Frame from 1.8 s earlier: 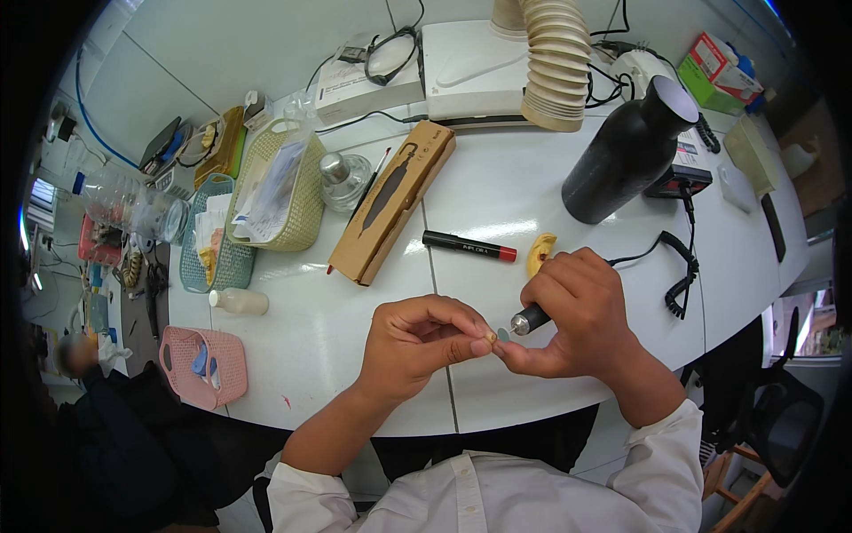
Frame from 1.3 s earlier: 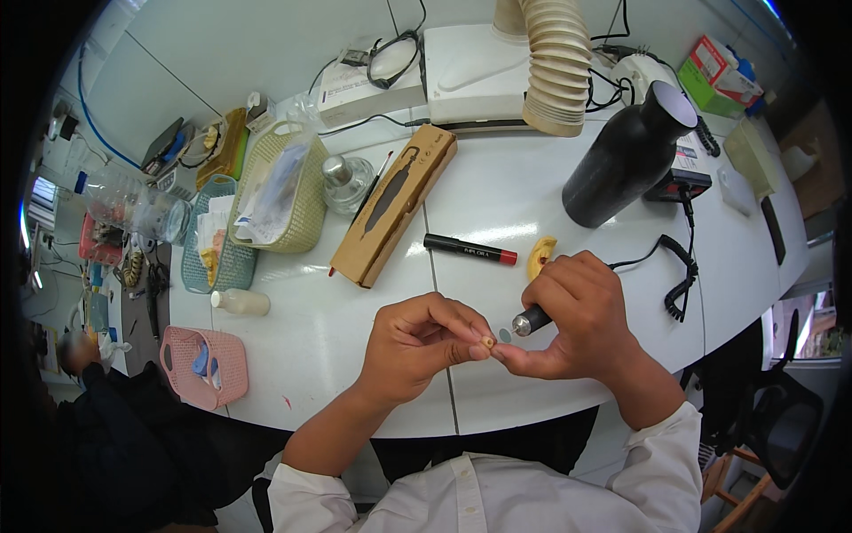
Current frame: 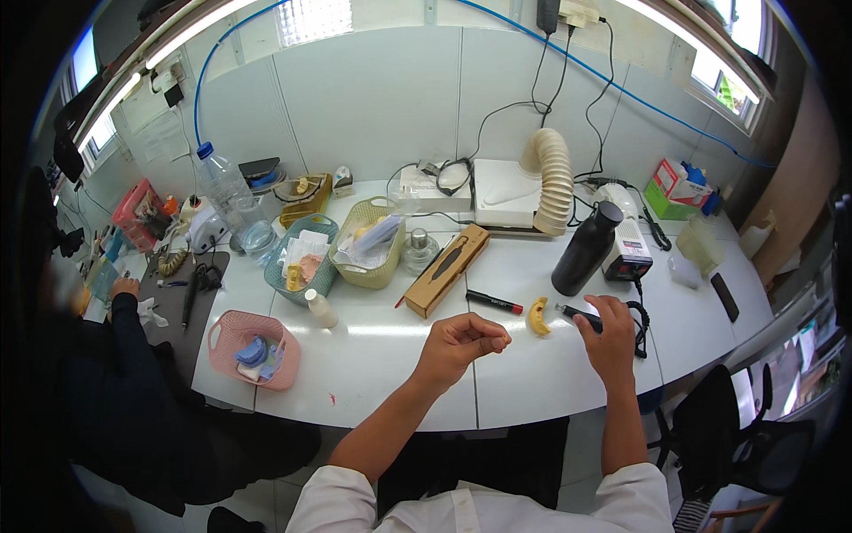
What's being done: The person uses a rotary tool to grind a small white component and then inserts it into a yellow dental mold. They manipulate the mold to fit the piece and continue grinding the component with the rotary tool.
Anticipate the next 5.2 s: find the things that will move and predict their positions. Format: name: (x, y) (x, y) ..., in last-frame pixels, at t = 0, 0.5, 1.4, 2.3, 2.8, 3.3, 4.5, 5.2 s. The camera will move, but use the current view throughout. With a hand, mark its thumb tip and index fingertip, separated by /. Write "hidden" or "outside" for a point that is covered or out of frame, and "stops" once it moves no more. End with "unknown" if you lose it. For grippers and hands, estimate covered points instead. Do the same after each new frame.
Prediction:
black rotary tool handpiece: (586, 317) (601, 310) stops
small white dental crown: (506, 340) (501, 366) hidden (545, 295) (533, 308) (533, 313) (521, 321) (527, 334)
yellow dental mold: (537, 316) (537, 316) (538, 313) (501, 314) (491, 320) (490, 314) (496, 328) (500, 335)
left hand: (503, 343)/(501, 336) (503, 369)/(497, 358) (543, 343)/(549, 287) (486, 329)/(530, 306) (461, 353)/(519, 308) (460, 337)/(519, 305) (490, 364)/(521, 311) (492, 369)/(525, 319)
right hand: (577, 325)/(586, 303) (509, 375)/(504, 365) (612, 296)/(598, 283) (544, 305)/(545, 290) (533, 316)/(533, 302) (531, 325)/(536, 310) (522, 330)/(525, 312) (523, 352)/(533, 327)

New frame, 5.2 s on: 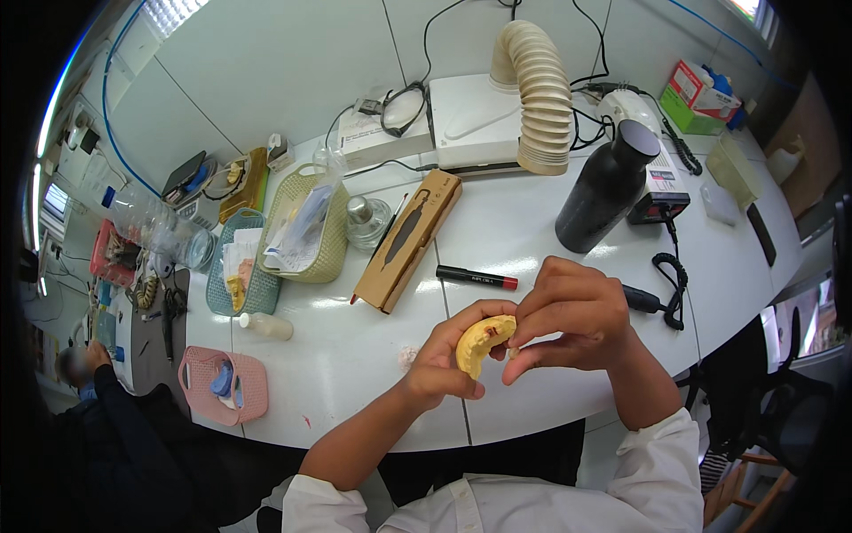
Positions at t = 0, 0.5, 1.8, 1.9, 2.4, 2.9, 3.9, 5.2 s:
small white dental crown: (513, 352) (491, 342) (484, 341) (485, 343) (487, 341) (489, 333) (466, 301) (474, 317)
yellow dental mold: (479, 341) (473, 355) (470, 351) (472, 352) (478, 354) (483, 349) (461, 320) (466, 329)
left hand: (469, 396)/(516, 308) (475, 410)/(516, 318) (479, 385)/(504, 308) (480, 382)/(503, 309) (477, 369)/(492, 304) (480, 361)/(487, 294) (440, 342)/(499, 297) (409, 297)/(512, 310)
right hand: (509, 378)/(521, 342) (503, 374)/(502, 343) (498, 347)/(490, 330) (498, 349)/(493, 332) (501, 337)/(493, 333) (501, 325)/(491, 318) (491, 329)/(477, 298) (491, 354)/(483, 312)

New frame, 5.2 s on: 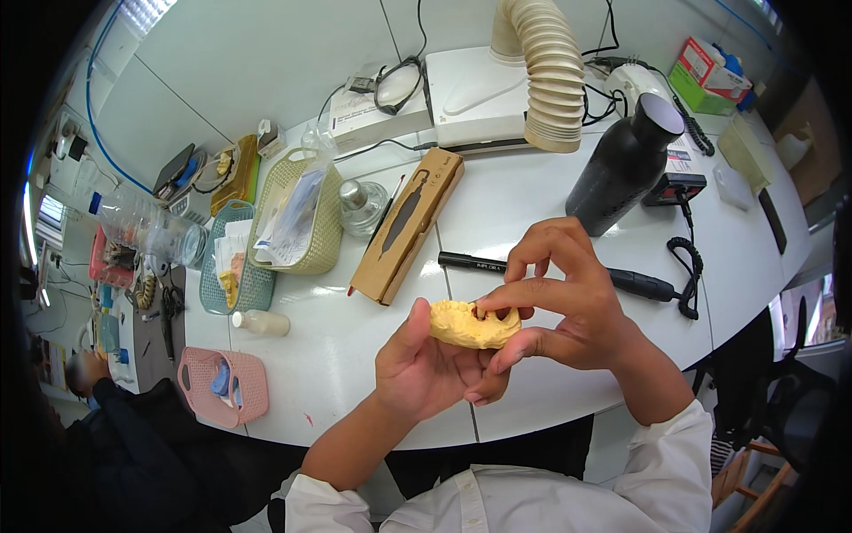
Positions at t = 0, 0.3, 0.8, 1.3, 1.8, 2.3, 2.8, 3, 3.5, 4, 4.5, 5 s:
small white dental crown: (481, 313) (473, 297) (454, 305) (456, 309) (461, 321) (460, 326) (460, 317) (458, 317) (460, 316) (460, 324) (470, 325) (472, 302)
yellow dental mold: (473, 326) (453, 317) (449, 326) (448, 329) (450, 335) (452, 338) (450, 332) (450, 332) (453, 334) (453, 339) (456, 341) (461, 322)
left hand: (408, 292)/(523, 303) (500, 359)/(473, 272) (490, 333)/(435, 268) (480, 332)/(433, 276) (485, 318)/(443, 293) (501, 331)/(438, 299) (499, 323)/(436, 290) (500, 325)/(434, 290) (502, 331)/(432, 290) (505, 333)/(434, 296) (371, 353)/(499, 307) (357, 321)/(505, 311)
right hand: (501, 354)/(491, 307) (508, 356)/(484, 293) (493, 379)/(462, 301) (491, 377)/(461, 306) (487, 371)/(469, 323) (484, 360)/(472, 327) (480, 357)/(468, 315) (478, 358)/(466, 313) (486, 351)/(469, 315) (485, 356)/(467, 321) (489, 394)/(482, 303) (498, 358)/(486, 300)

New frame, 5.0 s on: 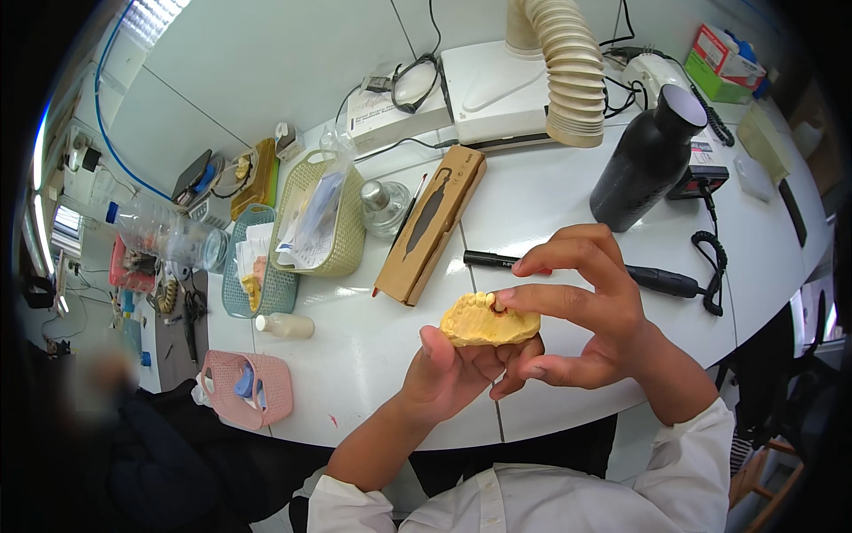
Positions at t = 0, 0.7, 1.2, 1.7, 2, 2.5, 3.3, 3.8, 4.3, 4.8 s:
small white dental crown: (498, 304) (504, 327) (511, 335) (513, 324) (514, 318) (516, 309) (576, 288) (579, 295) (523, 319) (518, 318)
yellow dental mold: (487, 324) (485, 338) (487, 342) (486, 335) (487, 327) (492, 323) (493, 325) (504, 327) (489, 332) (493, 331)
left hand: (381, 326)/(531, 311) (450, 377)/(530, 304) (472, 388)/(535, 309) (486, 378)/(528, 303) (491, 368)/(526, 294) (495, 354)/(532, 295) (459, 367)/(540, 301) (456, 337)/(555, 304) (473, 366)/(535, 302) (497, 372)/(533, 302)
right hand: (524, 360)/(512, 302) (524, 349)/(516, 314) (528, 342)/(531, 328) (532, 335)/(532, 319) (529, 324)/(528, 304) (530, 313)/(523, 294) (583, 291)/(557, 281) (582, 311)/(567, 290) (534, 328)/(529, 314) (534, 325)/(530, 314)

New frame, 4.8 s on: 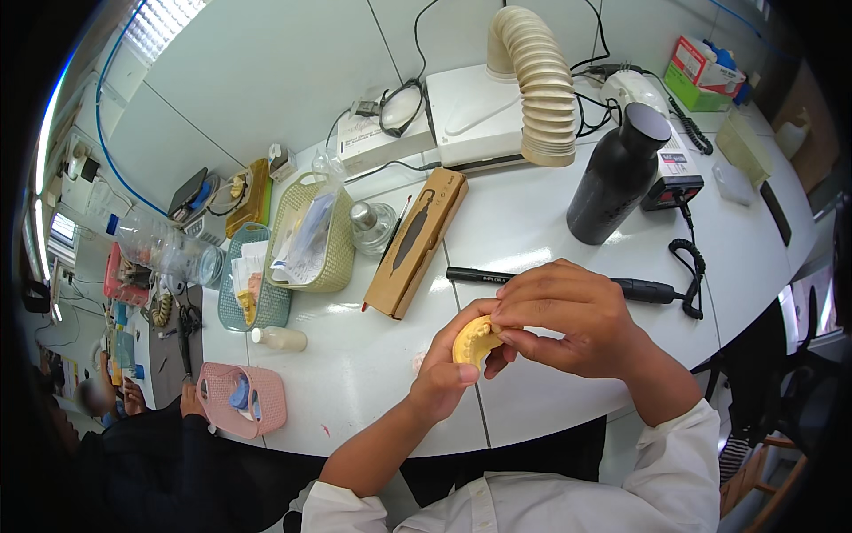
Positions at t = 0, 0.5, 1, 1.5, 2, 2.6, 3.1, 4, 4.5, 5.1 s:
small white dental crown: (495, 326) (495, 332) (495, 339) (495, 345) (488, 339) (495, 363) (494, 362) (491, 338) (493, 329) (496, 318)
yellow dental mold: (473, 340) (475, 347) (477, 352) (476, 357) (469, 351) (480, 372) (479, 371) (477, 352) (474, 327) (479, 334)
left hand: (476, 376)/(511, 312) (490, 383)/(508, 303) (500, 396)/(506, 302) (492, 397)/(501, 308) (490, 391)/(490, 299) (481, 386)/(504, 324) (478, 385)/(502, 321) (478, 371)/(491, 301) (474, 356)/(510, 300) (504, 366)/(507, 297)
right hand: (511, 333)/(506, 322) (509, 338)/(503, 322) (509, 344)/(495, 321) (507, 348)/(496, 333) (503, 346)/(489, 325) (505, 351)/(488, 345) (502, 349)/(488, 345) (502, 332)/(489, 324) (503, 327)/(497, 304) (511, 321)/(504, 306)

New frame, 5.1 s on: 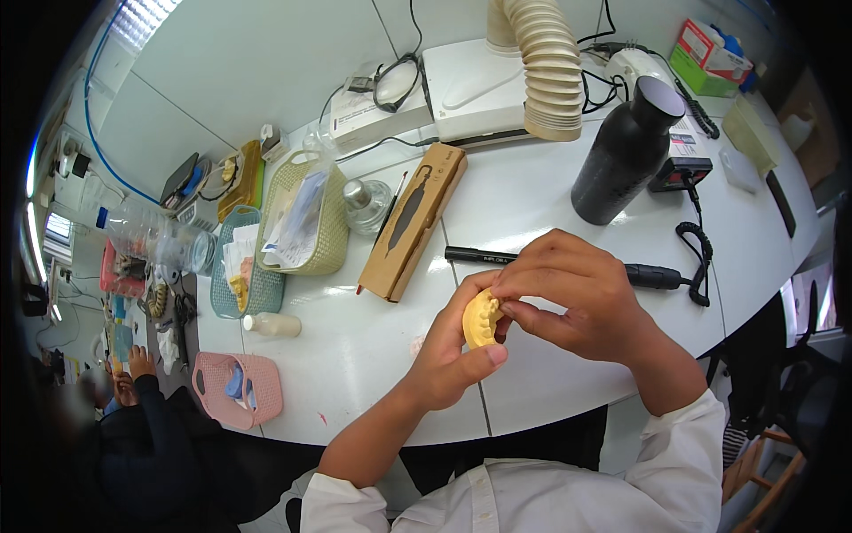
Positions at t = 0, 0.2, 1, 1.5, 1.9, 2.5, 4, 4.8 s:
black rotary tool handpiece: (644, 276) (644, 276) (644, 276) (644, 276) (644, 276) (644, 276) (628, 277) (548, 307)
small white dental crown: (498, 302) (498, 302) (496, 296) (492, 288) (527, 283) (547, 290) (481, 326) (502, 337)
yellow dental mold: (481, 320) (482, 320) (482, 308) (477, 301) (469, 283) (479, 300) (479, 279) (479, 279)
left hand: (507, 355)/(509, 279) (509, 349)/(512, 280) (500, 330)/(512, 285) (495, 317)/(508, 279) (501, 310)/(478, 253) (489, 332)/(482, 265) (482, 346)/(473, 319) (500, 357)/(488, 330)
right hand: (514, 306)/(507, 290) (513, 305)/(504, 288) (510, 303)/(500, 282) (507, 295)/(496, 279) (530, 290)/(522, 274) (555, 299)/(544, 289) (628, 293)/(635, 265) (511, 349)/(549, 301)

